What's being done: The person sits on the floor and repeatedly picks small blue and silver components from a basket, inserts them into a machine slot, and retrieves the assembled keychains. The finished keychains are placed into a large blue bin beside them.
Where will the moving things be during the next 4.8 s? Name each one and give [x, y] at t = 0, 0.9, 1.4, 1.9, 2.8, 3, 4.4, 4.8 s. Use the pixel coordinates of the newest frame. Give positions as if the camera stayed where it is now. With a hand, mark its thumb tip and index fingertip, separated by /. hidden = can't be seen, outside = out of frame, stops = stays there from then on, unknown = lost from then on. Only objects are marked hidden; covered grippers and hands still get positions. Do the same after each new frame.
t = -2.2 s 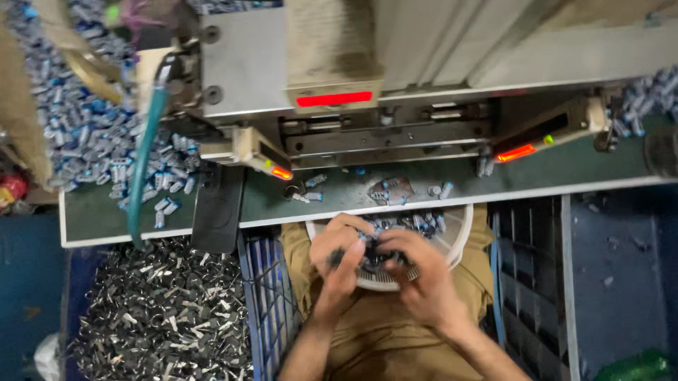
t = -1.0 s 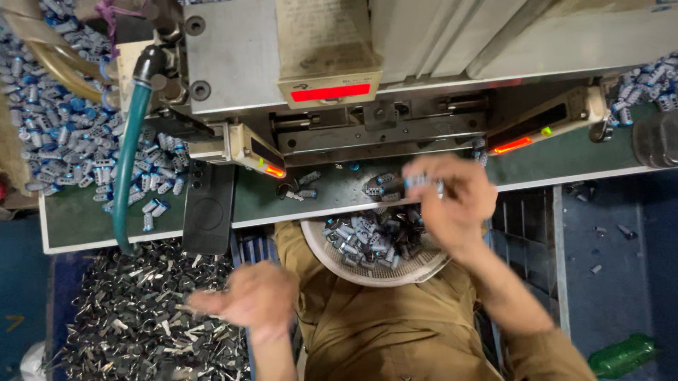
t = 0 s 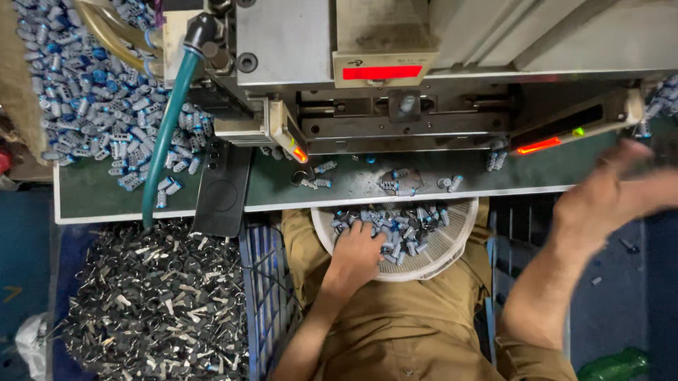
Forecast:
blue and silver component: hidden hidden [390, 260] [395, 250] [434, 185] [429, 96] [416, 107] [416, 107]
black keyring strap: hidden hidden [371, 259] [368, 250] [365, 250] [363, 241] [353, 260] hidden
left hand: [381, 260]/[381, 243] [388, 261]/[383, 250] [395, 268]/[383, 254] [390, 255]/[383, 243] [378, 246]/[374, 242] [376, 245]/[375, 239] [371, 255]/[365, 267] [381, 267]/[369, 255]
right hand: [622, 153]/[661, 128] [621, 175]/[615, 143] [616, 187]/[611, 177] [405, 249]/[403, 240] [440, 186]/[457, 181] [447, 108]/[445, 93] [590, 198]/[645, 171] [392, 260]/[385, 244]

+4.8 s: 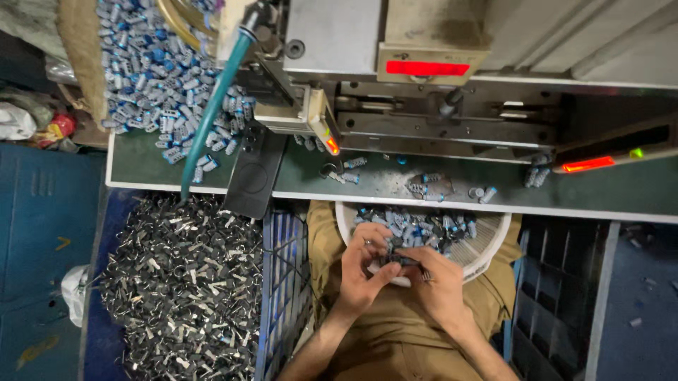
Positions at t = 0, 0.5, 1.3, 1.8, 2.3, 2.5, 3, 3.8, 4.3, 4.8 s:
blue and silver component: [403, 259] [399, 252] [440, 115] [441, 108] [441, 108] [441, 108] [441, 108] hidden hidden hidden
left hand: [393, 267]/[382, 253] [386, 263]/[384, 253] [298, 294]/[352, 298] [382, 284]/[383, 278] [389, 216]/[387, 209] [391, 217]/[393, 196] [394, 224]/[402, 213] [396, 226]/[395, 222] [391, 232]/[389, 227] [388, 222]/[384, 214]
right hand: [406, 263]/[400, 246] [408, 256]/[413, 246] [451, 115]/[455, 114] [561, 204]/[577, 184] [618, 158]/[638, 133] [607, 191]/[653, 169] [422, 233]/[430, 211] [413, 225]/[420, 217] [434, 209]/[448, 212] [403, 229]/[413, 213]

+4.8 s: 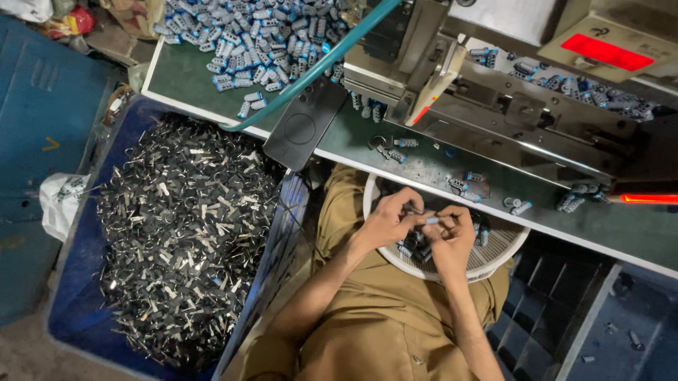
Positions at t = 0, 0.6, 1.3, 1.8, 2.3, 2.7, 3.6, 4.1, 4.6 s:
blue and silver component: [431, 220] [427, 229] [518, 112] [513, 116] [513, 116] [513, 116] hidden hidden hidden
blue and silver component: hidden hidden hidden hidden hidden [435, 244] [527, 166] [524, 111] [524, 111]
black keyring strap: [409, 212] [405, 221] [405, 226] [404, 223] [397, 229] [420, 233] hidden hidden hidden
left hand: [419, 216]/[419, 206] [415, 222]/[427, 220] [426, 234]/[429, 223] [416, 224]/[424, 211] [412, 231]/[401, 204] [426, 256]/[418, 214] [262, 201]/[317, 200] [408, 267]/[417, 240] [416, 245]/[418, 230]
right hand: [426, 227]/[442, 214] [423, 232]/[439, 227] [543, 103]/[542, 103] unknown

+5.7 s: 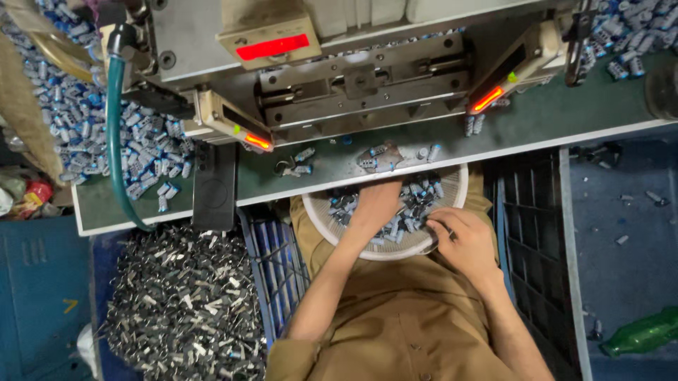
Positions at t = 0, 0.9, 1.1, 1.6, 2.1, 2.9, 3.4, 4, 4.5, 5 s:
blue and silver component: hidden [391, 213] [394, 216] [401, 134] [357, 73] [367, 83] [367, 83] hidden hidden hidden
blue and silver component: hidden hidden hidden hidden hidden hidden [392, 249] [376, 235] [403, 202] [368, 91]
black keyring strap: hidden [370, 226] [365, 228] [355, 231] [358, 242] [352, 248] hidden hidden hidden hidden
black keyring strap: hidden hidden hidden hidden hidden hidden [365, 250] [350, 248] hidden hidden
left hand: [393, 195]/[399, 182] [373, 224]/[375, 216] [373, 238]/[378, 226] [361, 233]/[359, 227] [351, 229]/[363, 236] [351, 229]/[356, 235] [374, 246]/[370, 243] [352, 246]/[352, 240] [319, 259]/[315, 245] [234, 280]/[240, 273]
right hand: [432, 222]/[433, 219] [397, 217]/[404, 207] [400, 214]/[408, 205] [408, 139]/[418, 134] [384, 94]/[371, 88] [541, 78]/[571, 61] [387, 249]/[381, 234] [378, 238]/[379, 228] [399, 200]/[408, 194] [386, 88]/[377, 88]

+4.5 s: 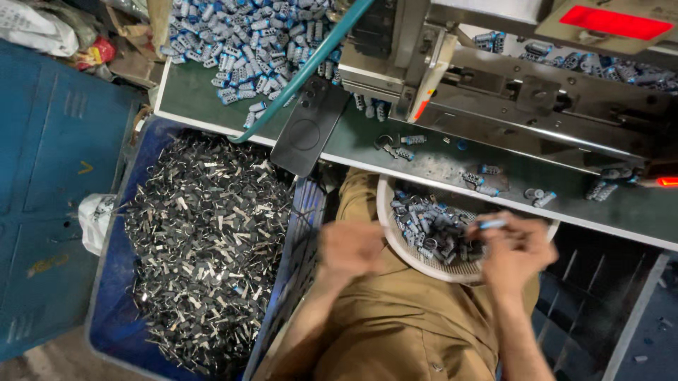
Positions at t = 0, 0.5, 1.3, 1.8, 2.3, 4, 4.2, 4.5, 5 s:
blue and silver component: [490, 224] [545, 102] [537, 91] [537, 91] [537, 91] hidden hidden hidden hidden
blue and silver component: hidden hidden hidden hidden [500, 232] [538, 90] stops
left hand: [381, 242]/[381, 227] [275, 223]/[282, 218] [421, 246]/[432, 223] [481, 218]/[480, 205] [473, 237]/[472, 226] [425, 233]/[412, 229] [427, 237]/[416, 229] [428, 238]/[430, 225] [430, 236]/[436, 225]
right hand: [488, 220]/[500, 219] [565, 107]/[564, 103] unknown

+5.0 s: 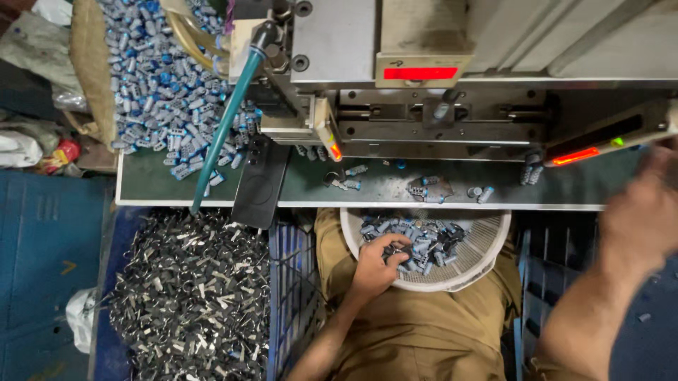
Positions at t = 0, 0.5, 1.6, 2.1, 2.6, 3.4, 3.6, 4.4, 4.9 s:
blue and silver component: hidden [416, 250] [440, 102] [437, 112] [437, 112] hidden hidden hidden hidden
blue and silver component: hidden hidden hidden hidden hidden [413, 250] [405, 247] [442, 111] [442, 111]
black keyring strap: [392, 252] [389, 252] [372, 241] [370, 247] [367, 248] [387, 253] [383, 249] [361, 242] [357, 228]
left hand: [403, 253]/[406, 242] [404, 257]/[401, 246] [381, 240]/[383, 246] [377, 239]/[374, 234] [376, 242]/[370, 234] [404, 254]/[405, 250] [401, 252]/[403, 248] [368, 248]/[363, 237] [364, 239]/[348, 229]
right hand: [643, 165]/[637, 165] [422, 251]/[419, 244] [457, 120]/[442, 110] [666, 174]/[661, 161] [549, 236]/[577, 217] [419, 252]/[425, 241] [416, 247]/[414, 240] [466, 160]/[463, 158] [562, 183]/[575, 173]

